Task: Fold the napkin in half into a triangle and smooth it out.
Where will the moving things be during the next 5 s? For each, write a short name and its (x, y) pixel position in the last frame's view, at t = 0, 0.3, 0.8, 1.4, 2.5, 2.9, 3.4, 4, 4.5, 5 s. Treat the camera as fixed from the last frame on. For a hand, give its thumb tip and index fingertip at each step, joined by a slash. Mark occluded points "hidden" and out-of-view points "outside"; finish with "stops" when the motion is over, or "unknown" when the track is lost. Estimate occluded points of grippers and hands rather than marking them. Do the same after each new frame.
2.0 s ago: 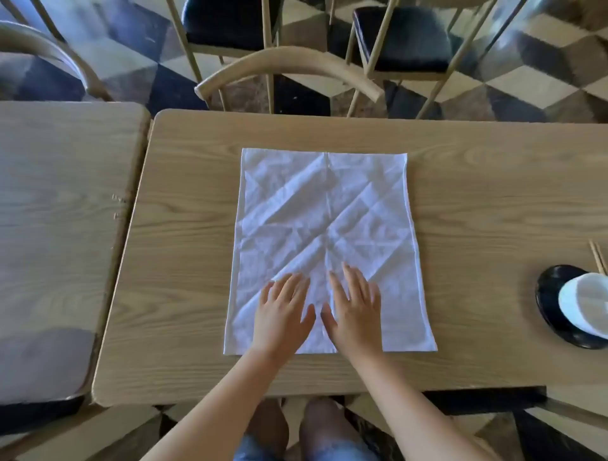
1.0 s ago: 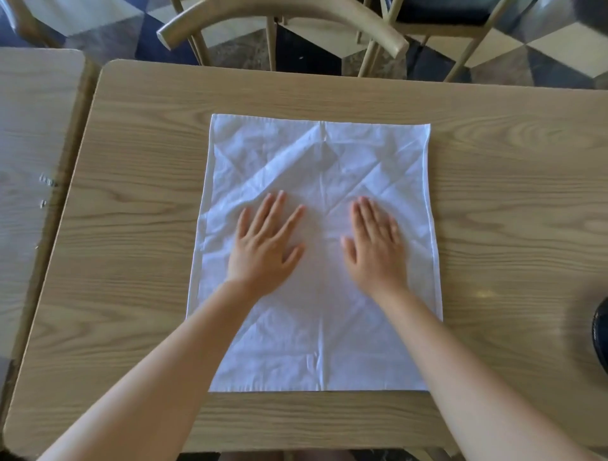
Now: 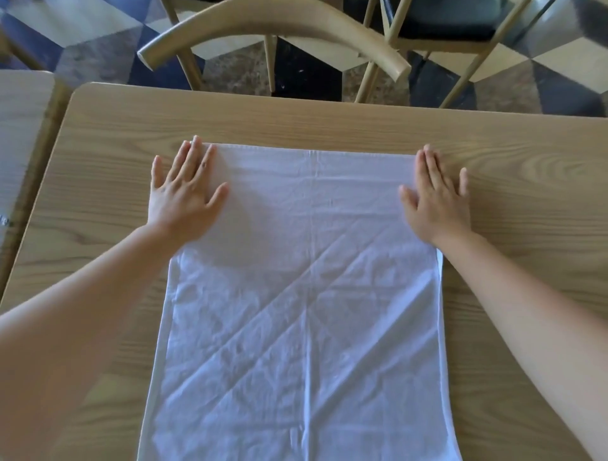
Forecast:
white cloth napkin: (308, 290) (308, 290) (308, 290) (302, 290) (255, 253) (238, 259) (254, 242) stops
left hand: (222, 182)/(210, 145) (268, 241)/(256, 194) (400, 423)/(388, 360) (322, 410)/(321, 383) (173, 267)/(168, 272) (168, 257)/(160, 240) (240, 215)/(227, 174) (327, 220)/(316, 178) (274, 311)/(264, 266) (206, 360)/(202, 316)
right hand: (404, 187)/(422, 153) (388, 280)/(390, 235) outside/(420, 423) (404, 338)/(406, 336) (200, 171)/(202, 172) (202, 170)/(202, 144) (268, 219)/(283, 180) (366, 215)/(398, 181) (366, 214)/(396, 181) (237, 306)/(232, 262)

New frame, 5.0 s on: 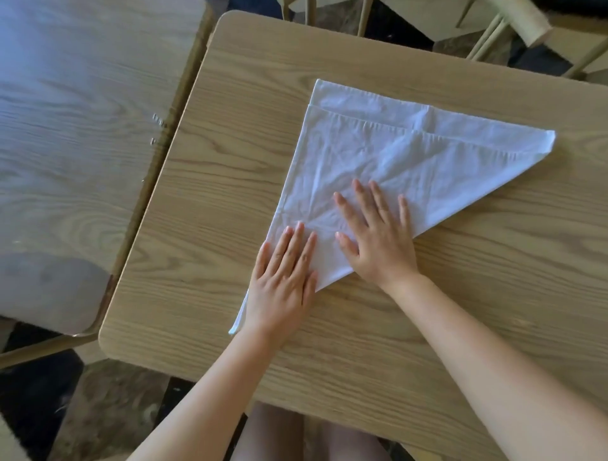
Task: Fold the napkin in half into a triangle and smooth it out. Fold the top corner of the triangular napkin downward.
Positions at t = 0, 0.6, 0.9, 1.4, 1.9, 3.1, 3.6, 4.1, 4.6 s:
white cloth napkin: (366, 171) (366, 171) (366, 171) (366, 171) (383, 178) (375, 201) (370, 201) (370, 201) (377, 206)
left hand: (309, 269)/(309, 233) (345, 210)/(340, 169) (394, 135)/(400, 89) (364, 120)/(371, 79) (369, 124)/(372, 91) (438, 150)/(450, 112) (378, 146)/(372, 106) (365, 121)/(340, 91) (388, 132)/(363, 88)
right hand: (339, 232)/(340, 193) (366, 194)/(376, 157) (434, 141)/(464, 101) (503, 152)/(524, 122) (494, 153)/(508, 130) (450, 134)/(461, 101) (509, 158)/(534, 129) (521, 160)/(537, 133) (541, 206)/(547, 205)

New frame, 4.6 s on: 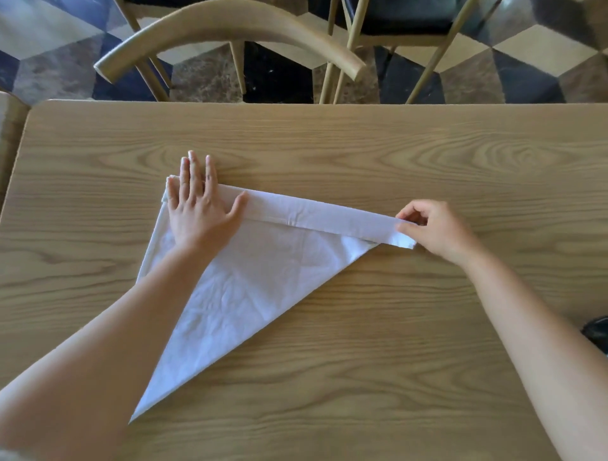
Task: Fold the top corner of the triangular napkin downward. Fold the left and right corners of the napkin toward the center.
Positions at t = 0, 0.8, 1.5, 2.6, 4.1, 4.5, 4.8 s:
white cloth napkin: (252, 266) (285, 344) (272, 357) (240, 346) stops
left hand: (240, 191)/(202, 154) (333, 275)/(323, 219) (285, 273)/(270, 223) (285, 270)/(302, 233) (277, 293)/(271, 251) (167, 375)/(144, 332) (60, 405)/(42, 371)
right hand: (397, 224)/(397, 225) (462, 433)/(472, 429) (339, 288)/(346, 296) (314, 276)/(314, 240) (287, 364)/(293, 320) (206, 360)/(207, 316) (203, 365)/(206, 318)

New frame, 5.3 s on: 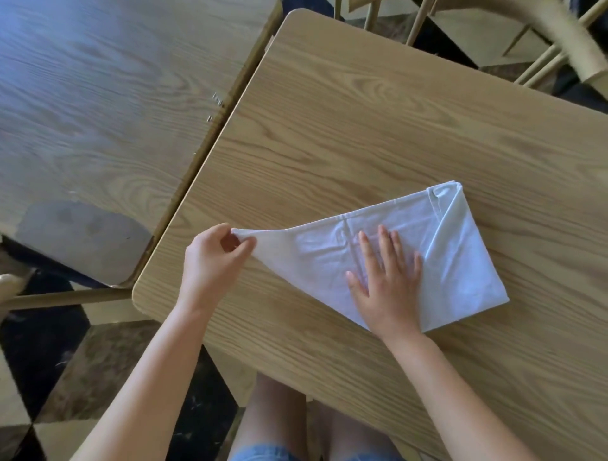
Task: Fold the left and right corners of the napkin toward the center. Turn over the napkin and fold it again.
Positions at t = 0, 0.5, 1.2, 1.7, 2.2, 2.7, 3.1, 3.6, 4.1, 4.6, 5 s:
white cloth napkin: (394, 252) (428, 258) (423, 260) (422, 260) (422, 260) (422, 260) (422, 260) (427, 258) (528, 180) (445, 223) (436, 245)
left hand: (247, 240)/(232, 254) (370, 217)/(391, 238) (407, 236)/(413, 203) (405, 254)/(402, 218) (413, 323)/(440, 289) (393, 378)/(428, 341) (408, 211)/(399, 188) (403, 203)/(402, 197) (440, 191)/(449, 185) (433, 268)/(446, 230) (422, 318)/(441, 253)
right hand: (349, 269)/(363, 235) (377, 237)/(383, 236) (445, 188)/(450, 188) (426, 209)/(429, 171) (427, 208)/(430, 172) (428, 207)/(430, 170) (471, 229)/(483, 214) (468, 227)/(472, 217) (554, 226)/(554, 217) (440, 256)/(454, 216) (426, 291)/(447, 244)

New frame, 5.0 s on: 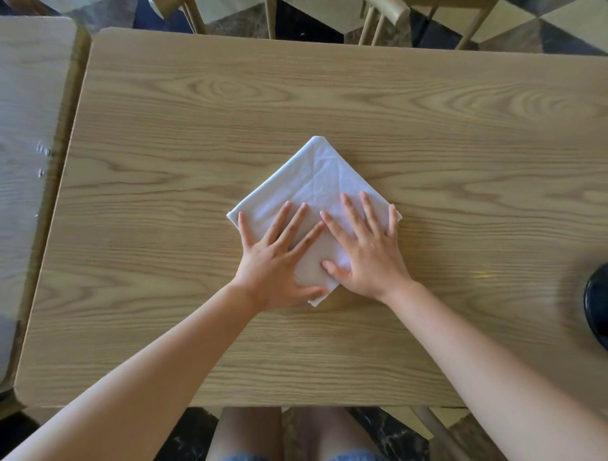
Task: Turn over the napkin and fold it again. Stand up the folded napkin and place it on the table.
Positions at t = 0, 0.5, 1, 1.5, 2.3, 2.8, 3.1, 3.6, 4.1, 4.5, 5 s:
white cloth napkin: (315, 215) (315, 215) (325, 268) (324, 266) (330, 232) (331, 232) (329, 233) (329, 233) (329, 233) (325, 236) (328, 229)
left hand: (324, 286)/(321, 221) (333, 339)/(328, 268) (306, 320)/(304, 297) (287, 293)/(294, 302) (303, 207)/(302, 207) (299, 210)/(295, 191) (319, 230)/(328, 198) (287, 240)/(297, 209) (306, 203)/(307, 176) (333, 169)/(328, 209) (342, 190)/(331, 200)
right hand: (323, 260)/(326, 210) (329, 321)/(336, 260) (345, 322)/(345, 317) (362, 294)/(353, 304) (366, 224)/(370, 226) (377, 218)/(384, 205) (338, 233)/(342, 200) (359, 247)/(359, 212) (363, 249)/(369, 210) (376, 264)/(403, 249) (381, 250)/(394, 244)

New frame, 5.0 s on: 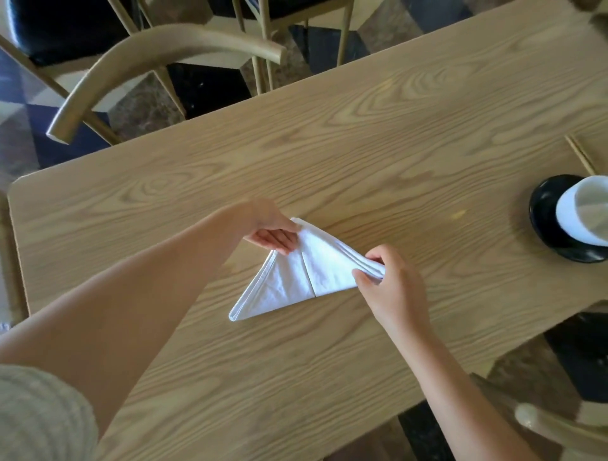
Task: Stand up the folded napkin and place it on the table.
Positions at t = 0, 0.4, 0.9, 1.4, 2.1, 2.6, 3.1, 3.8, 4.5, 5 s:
white cloth napkin: (306, 271) (286, 279) (279, 273) (276, 278) (276, 278) (276, 278) (275, 273) (283, 280) (356, 302) outside
left hand: (302, 228)/(296, 242) (301, 209)/(292, 240) (284, 233)/(287, 242) (229, 272)/(222, 242) (258, 317)/(248, 282) (257, 335)/(242, 291) (255, 265)/(255, 256) (269, 288)/(275, 275) (341, 305)/(347, 296) outside
right hand: (358, 269)/(367, 259) (320, 287)/(321, 279) (256, 306)/(252, 295) (295, 264)/(288, 230) (287, 272)/(279, 232) (285, 273)/(276, 229) (288, 313)/(284, 275) (304, 278)/(303, 271) (391, 302)/(393, 302) outside

